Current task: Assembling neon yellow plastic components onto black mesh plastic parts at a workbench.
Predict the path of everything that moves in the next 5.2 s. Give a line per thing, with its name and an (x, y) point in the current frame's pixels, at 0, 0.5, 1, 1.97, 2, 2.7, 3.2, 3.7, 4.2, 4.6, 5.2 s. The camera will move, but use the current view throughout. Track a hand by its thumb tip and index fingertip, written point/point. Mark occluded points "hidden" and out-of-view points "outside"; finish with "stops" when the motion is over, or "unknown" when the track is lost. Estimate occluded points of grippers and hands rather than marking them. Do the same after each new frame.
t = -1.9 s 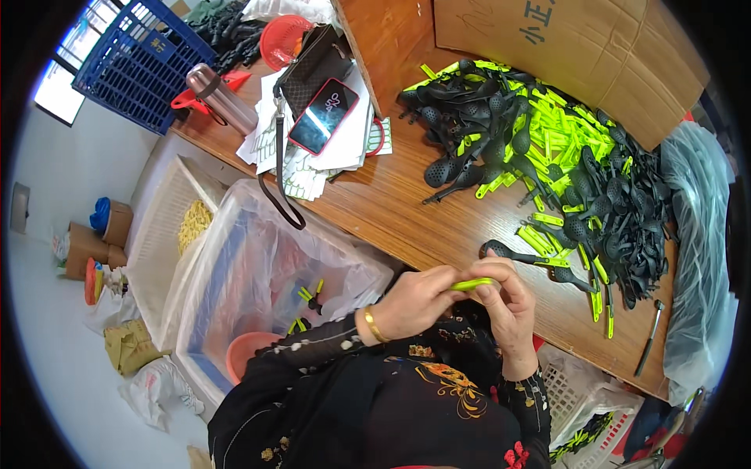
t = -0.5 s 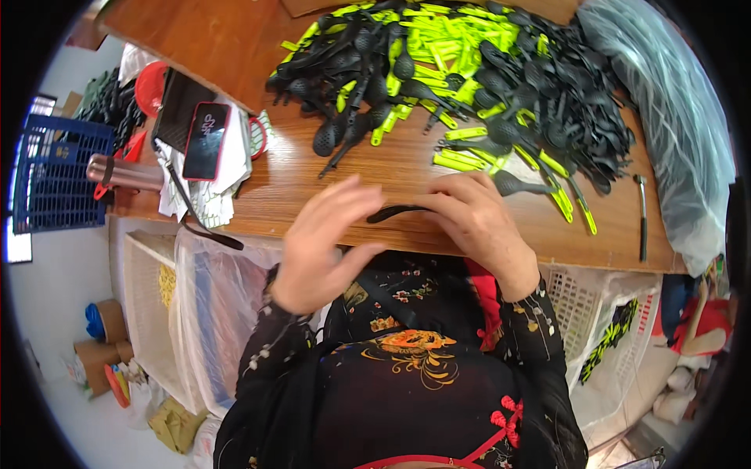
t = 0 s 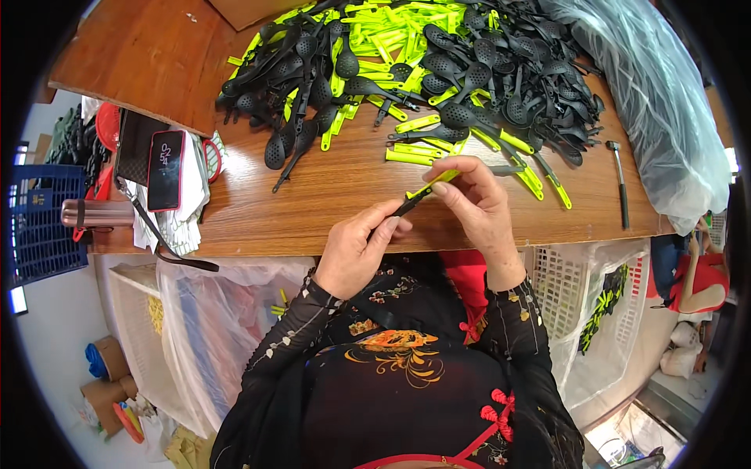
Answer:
black perforated spoon: (401, 210) (373, 253) (352, 227) (350, 233) (353, 235) (378, 236) (372, 236) (375, 230) (374, 228) (353, 231) hidden
black perforated spoon: (502, 170) (502, 170) (502, 170) (502, 170) (502, 170) (502, 170) (502, 170) (502, 170) (502, 170) (502, 170) (479, 152)
neon yellow handle half: (434, 184) (414, 200) (356, 165) (356, 168) (361, 170) (397, 184) (395, 198) (412, 198) (401, 204) (383, 213) hidden
neon yellow handle half: hidden (384, 149) (384, 149) (376, 177) (375, 178) (414, 198) (397, 199) (415, 198) (402, 206) (386, 213) hidden
left hand: (393, 219)/(401, 198) (380, 207)/(409, 216) (356, 196)/(370, 187) (354, 194)/(373, 191) (357, 195)/(378, 194) (394, 219)/(405, 211) (393, 222)/(402, 219) (397, 221)/(401, 190) (395, 221)/(395, 208) (372, 231)/(374, 217) (294, 301)/(290, 301)
right hand: (437, 189)/(435, 162) (416, 200)/(410, 174) (399, 155)/(396, 138) (404, 166)/(400, 157) (402, 172)/(397, 164) (422, 193)/(430, 163) (396, 202)/(395, 174) (402, 207)/(393, 195) (413, 193)/(400, 184) (373, 223)/(367, 215) (506, 172)/(510, 160)

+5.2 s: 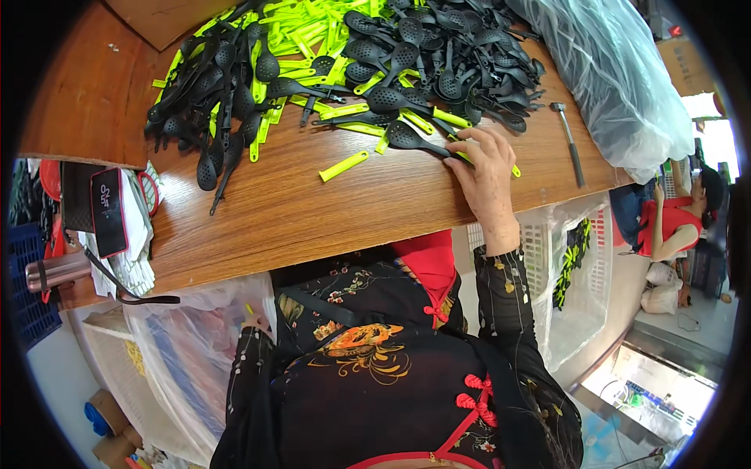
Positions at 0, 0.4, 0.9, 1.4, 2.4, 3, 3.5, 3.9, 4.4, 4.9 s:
black perforated spoon: (420, 142) (352, 196) (316, 223) (308, 233) (340, 244) (326, 248) (334, 251) (315, 316) (290, 241) (285, 244)
neon yellow handle half: (344, 165) (344, 165) (343, 173) (368, 190) (403, 198) (386, 204) (413, 200) (398, 239) (316, 161) (314, 162)
neon yellow handle half: (344, 111) (344, 111) (344, 111) (344, 111) (344, 111) (344, 111) (344, 111) (344, 111) (338, 133) (329, 168)
left hand: (265, 318)/(262, 319) (334, 266)/(343, 229) (314, 209)/(334, 197) (313, 219)/(323, 196) (363, 251)/(356, 222) (359, 241)/(349, 220) (363, 251)/(346, 237) (330, 278)/(359, 289) (287, 200)/(302, 193) (285, 208)/(299, 194)
right hand: (454, 159)/(456, 145) (401, 197)/(398, 185) (347, 177)/(341, 166) (358, 194)/(351, 189) (374, 222)/(377, 206) (365, 220)/(368, 207) (353, 236)/(353, 226) (347, 290)/(352, 275) (340, 118)/(330, 111) (317, 177)/(316, 163)

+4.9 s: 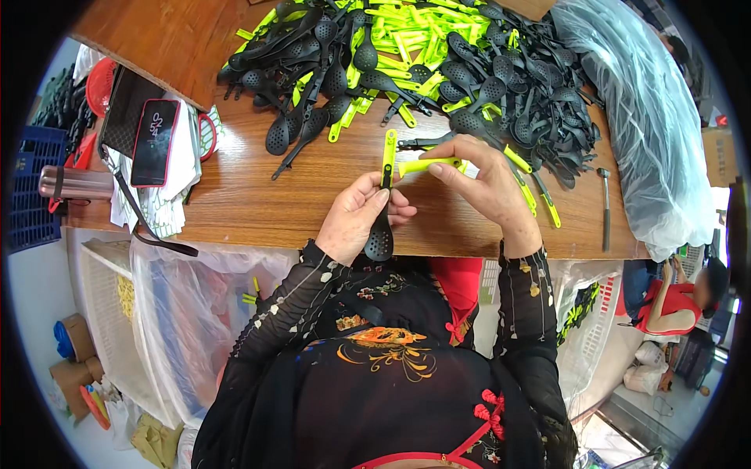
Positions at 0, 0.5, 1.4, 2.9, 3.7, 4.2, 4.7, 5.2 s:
black perforated spoon: (381, 220) (374, 215) (381, 229) (388, 219) (392, 224) (415, 225) (393, 238) (330, 262)
neon yellow handle half: (388, 156) (374, 150) (397, 163) (417, 181) (437, 200) (467, 211) (439, 207) (357, 239)
neon yellow handle half: (407, 116) (413, 115) (416, 179) (422, 184) (438, 206) (467, 219) (445, 213) (357, 245)
left hand: (387, 188)/(399, 179) (374, 181)/(387, 169) (390, 200)/(401, 185) (407, 209)/(406, 200) (408, 223)/(408, 202) (419, 235)/(417, 218) (420, 229)/(415, 208) (348, 261)/(350, 248)
right hand: (434, 170)/(432, 157) (416, 121)/(426, 119) (417, 165)/(417, 158) (417, 187)/(411, 177) (421, 220)/(420, 198) (423, 230)/(427, 212) (452, 207)/(441, 193) (353, 241)/(342, 247)

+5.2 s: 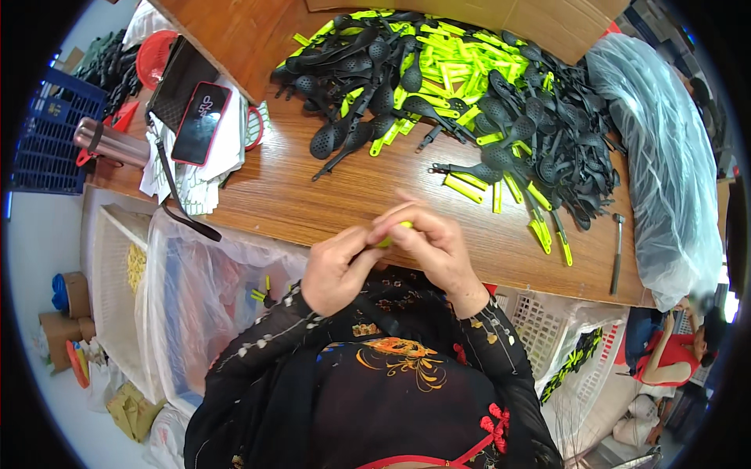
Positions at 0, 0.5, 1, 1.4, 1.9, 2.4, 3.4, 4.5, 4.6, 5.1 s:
black perforated spoon: (347, 147) (347, 147) (347, 147) (347, 144) (392, 188) (439, 217) (460, 229) (474, 234) (477, 238) (477, 239)
neon yellow handle half: (381, 141) (387, 155) (451, 210) (478, 211) (477, 207) (502, 208) (508, 215) (517, 217) stops
left hand: (381, 253)/(384, 242) (296, 292)/(294, 287) (300, 269)/(298, 266) (354, 154)/(350, 138) (402, 188)/(399, 173) (458, 237)/(463, 228) (511, 252)/(512, 242) (533, 246)/(521, 228) (541, 245)/(530, 227) (537, 240)/(533, 220)
right hand: (392, 232)/(380, 237) (399, 154)/(388, 145) (463, 213)/(462, 207) (478, 213)/(488, 207) (480, 214)/(487, 204) (526, 223)/(522, 206) (539, 229)/(536, 220) (541, 216)/(535, 208) (544, 216)/(539, 209) (545, 227)/(546, 213)

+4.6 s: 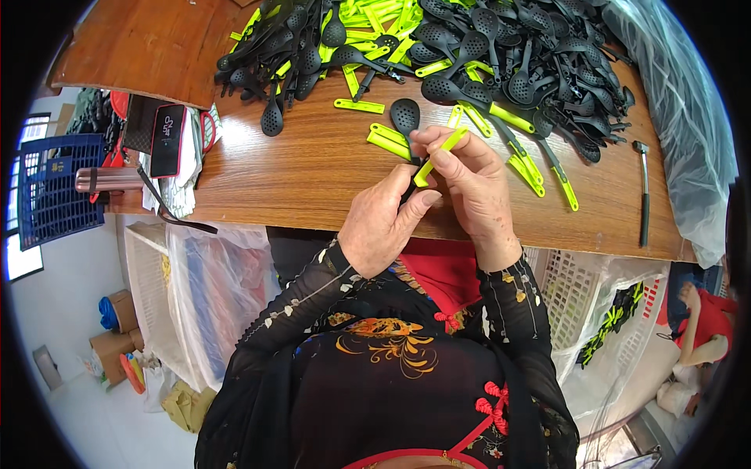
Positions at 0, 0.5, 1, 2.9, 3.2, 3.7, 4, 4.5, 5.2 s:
black perforated spoon: (407, 193) (425, 189) (330, 271) (271, 209) (277, 221) (286, 216) (286, 216) (276, 210) (274, 205)
neon yellow handle half: (439, 157) (456, 155) (367, 234) (261, 152) (268, 160) (282, 154) (277, 158) (279, 158) (281, 173)
neon yellow handle half: (359, 106) (359, 106) (359, 106) (345, 148) (358, 142) (357, 154) (355, 156) (356, 151) (363, 167)
left hand: (439, 195)/(427, 171) (442, 188)/(437, 160) (334, 277)/(365, 270) (261, 180)/(270, 155) (273, 200)/(277, 163) (284, 191)/(289, 156) (285, 191)/(293, 157) (288, 185)/(289, 165) (289, 194)/(291, 170)
right hand: (435, 151)/(428, 142) (445, 167)/(443, 145) (349, 250)/(352, 223) (260, 161)/(261, 143) (273, 162)/(269, 125) (274, 165)/(264, 135) (286, 165)/(270, 140) (265, 170)/(262, 133) (271, 157)/(269, 157)

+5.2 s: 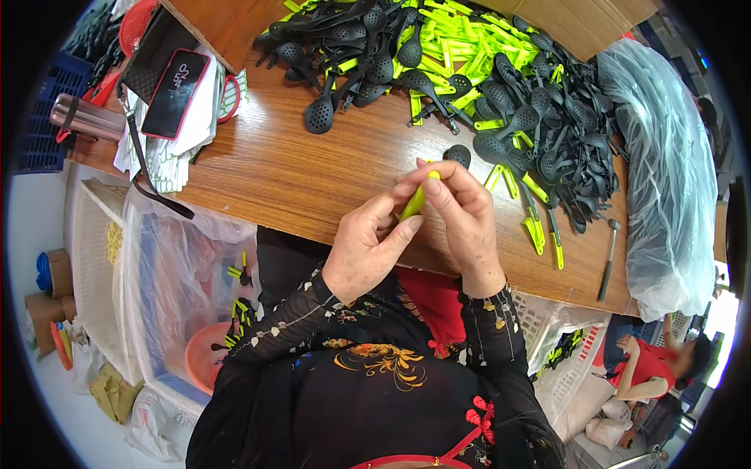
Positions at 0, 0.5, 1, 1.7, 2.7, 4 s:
black perforated spoon: (393, 229) (390, 236) (428, 239) (398, 241) (297, 312) (417, 270)
neon yellow handle half: (418, 197) (365, 179) (373, 215) (351, 211) (319, 285) (437, 229)
neon yellow handle half: (420, 197) (365, 178) (373, 211) (351, 208) (320, 284) (437, 228)
left hand: (416, 221)/(419, 195) (368, 191)/(391, 174) (388, 229)/(403, 211) (350, 212)/(372, 207) (323, 291)/(326, 268) (432, 260)/(434, 242)
right hand: (426, 179)/(411, 175) (425, 195)/(412, 164) (405, 243)/(415, 214) (411, 250)/(403, 221) (394, 288)/(392, 255) (487, 259)/(482, 234)

